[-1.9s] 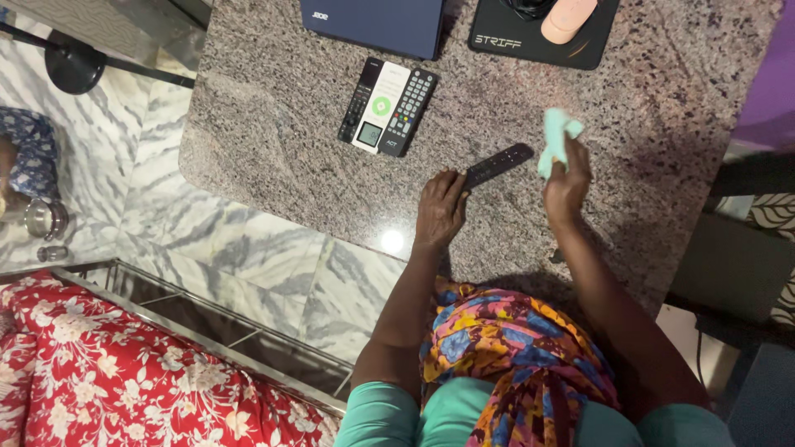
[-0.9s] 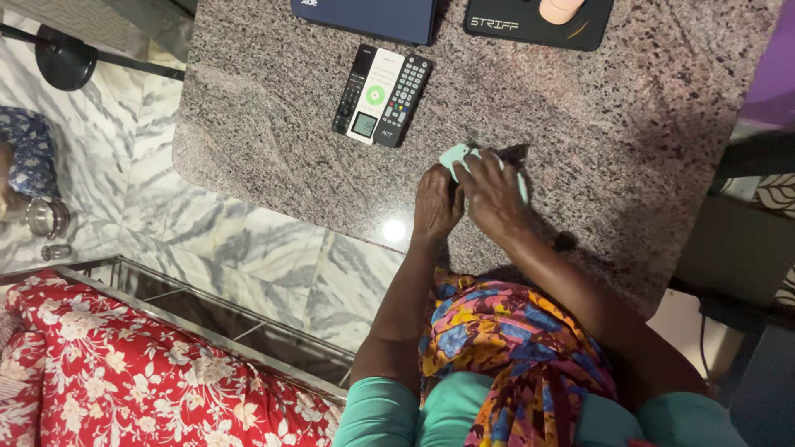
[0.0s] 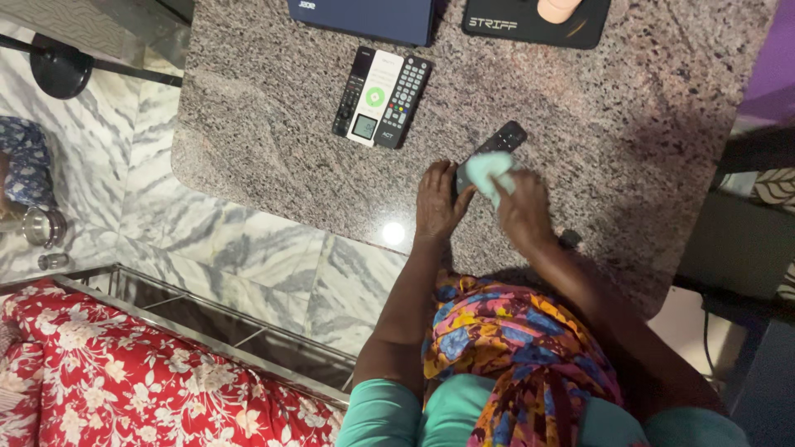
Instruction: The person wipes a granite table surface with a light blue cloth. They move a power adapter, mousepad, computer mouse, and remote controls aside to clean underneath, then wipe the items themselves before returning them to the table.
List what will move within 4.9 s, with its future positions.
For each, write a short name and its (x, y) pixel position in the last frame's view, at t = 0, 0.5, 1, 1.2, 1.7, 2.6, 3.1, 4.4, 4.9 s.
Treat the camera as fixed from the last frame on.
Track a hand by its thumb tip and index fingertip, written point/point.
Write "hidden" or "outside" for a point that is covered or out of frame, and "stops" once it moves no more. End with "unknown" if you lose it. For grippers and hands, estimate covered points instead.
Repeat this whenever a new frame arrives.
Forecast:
light blue cloth: (491, 174) (525, 144) (529, 178) (543, 167) (545, 172) (516, 140) (489, 168) (500, 200) (598, 111)
slim black remote control: (491, 153) (488, 158) (508, 154) (524, 141) (507, 160) (491, 167) (501, 159) stops
left hand: (475, 187)/(453, 163) (477, 196)/(466, 181) (467, 194)/(463, 162) (470, 193)/(456, 157) (485, 201)/(466, 160) (477, 195)/(463, 164) (475, 192)/(462, 161) (477, 188)/(464, 158) (478, 186)/(466, 155)
right hand: (503, 182)/(506, 169) (532, 167)/(526, 145) (541, 193)/(530, 180) (556, 190)/(544, 172) (550, 175)/(534, 176) (526, 160)/(520, 143) (504, 189)/(494, 170) (505, 219)/(497, 200) (592, 135)/(595, 114)

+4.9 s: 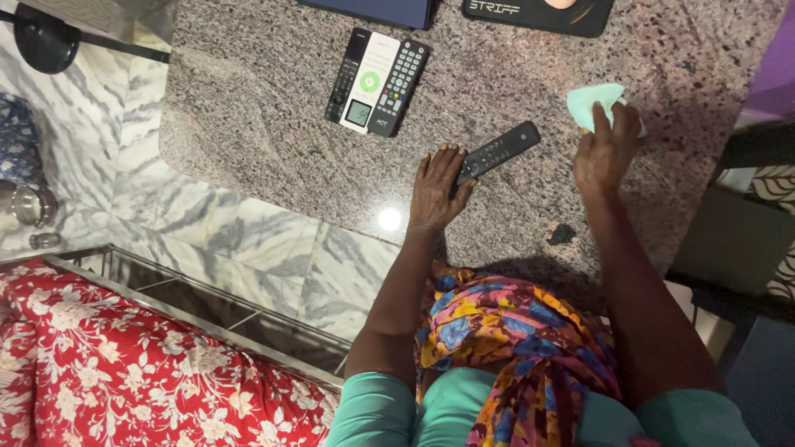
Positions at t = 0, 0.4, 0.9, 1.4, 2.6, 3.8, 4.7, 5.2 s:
light blue cloth: (599, 107) (565, 124) (478, 145) (530, 142) (488, 194) (602, 198) (588, 196) (590, 194)
left hand: (475, 182)/(463, 150) (466, 178)/(463, 153) (462, 177)/(458, 153) (465, 178)/(457, 149) (465, 183)/(446, 150) (460, 183)/(444, 151) (450, 190)/(438, 159) (442, 210)/(408, 173)
right hand: (592, 131)/(596, 110) (569, 139)/(567, 121) (493, 164)/(476, 148) (538, 161)/(531, 137) (500, 207)/(493, 188) (592, 226)/(599, 198) (578, 218)/(593, 194) (582, 218)/(595, 191)

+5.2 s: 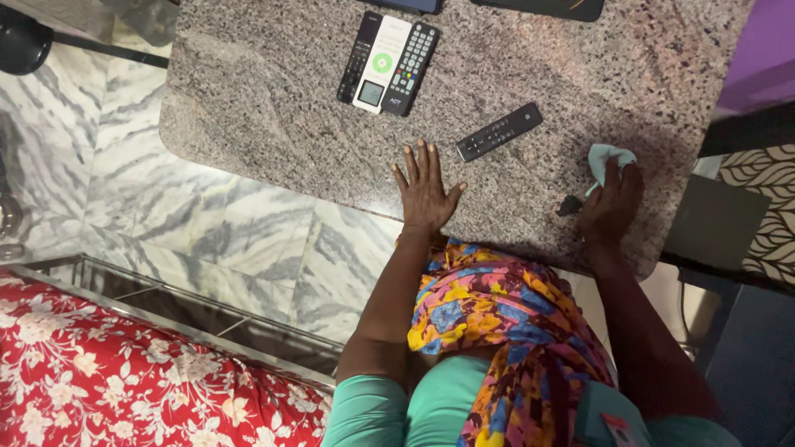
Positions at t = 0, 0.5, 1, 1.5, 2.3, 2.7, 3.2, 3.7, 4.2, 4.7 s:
light blue cloth: (609, 163) (503, 199) (643, 219) (611, 201) (632, 194) (690, 103) (591, 140) (604, 76) (579, 125) (584, 136)
left hand: (464, 183)/(430, 147) (466, 187)/(436, 146) (471, 182)/(441, 144) (463, 166)/(437, 144) (473, 160)/(433, 136) (476, 160)/(436, 136) (474, 162)/(433, 139) (471, 160)/(429, 137) (468, 163)/(428, 140) (464, 160)/(425, 137)
right hand: (600, 187)/(614, 159) (510, 216)/(504, 205) (624, 242)/(641, 220) (597, 227)/(612, 198) (615, 219)/(631, 187) (666, 135)/(691, 107) (581, 167)/(592, 138) (588, 105)/(603, 77) (560, 154)/(578, 123) (428, 363)/(394, 359)

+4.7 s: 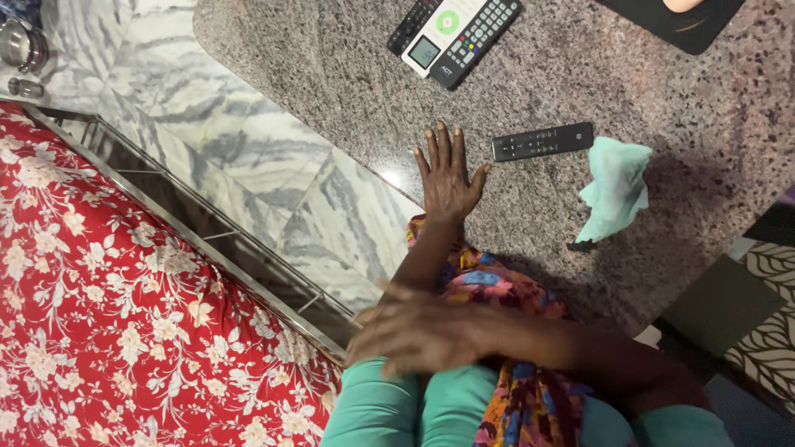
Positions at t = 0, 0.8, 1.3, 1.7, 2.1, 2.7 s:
light blue cloth: (615, 187) (615, 187) (615, 187) (615, 187) (615, 187) (587, 172)
slim black remote control: (543, 142) (547, 133) (593, 48) (599, 22) (606, 24) (606, 24)
right hand: (385, 368)/(353, 352) (551, 150)/(551, 116) (587, 71)/(610, 34) (596, 48)/(620, 6) (581, 98)/(610, 59) (563, 181)/(577, 150)

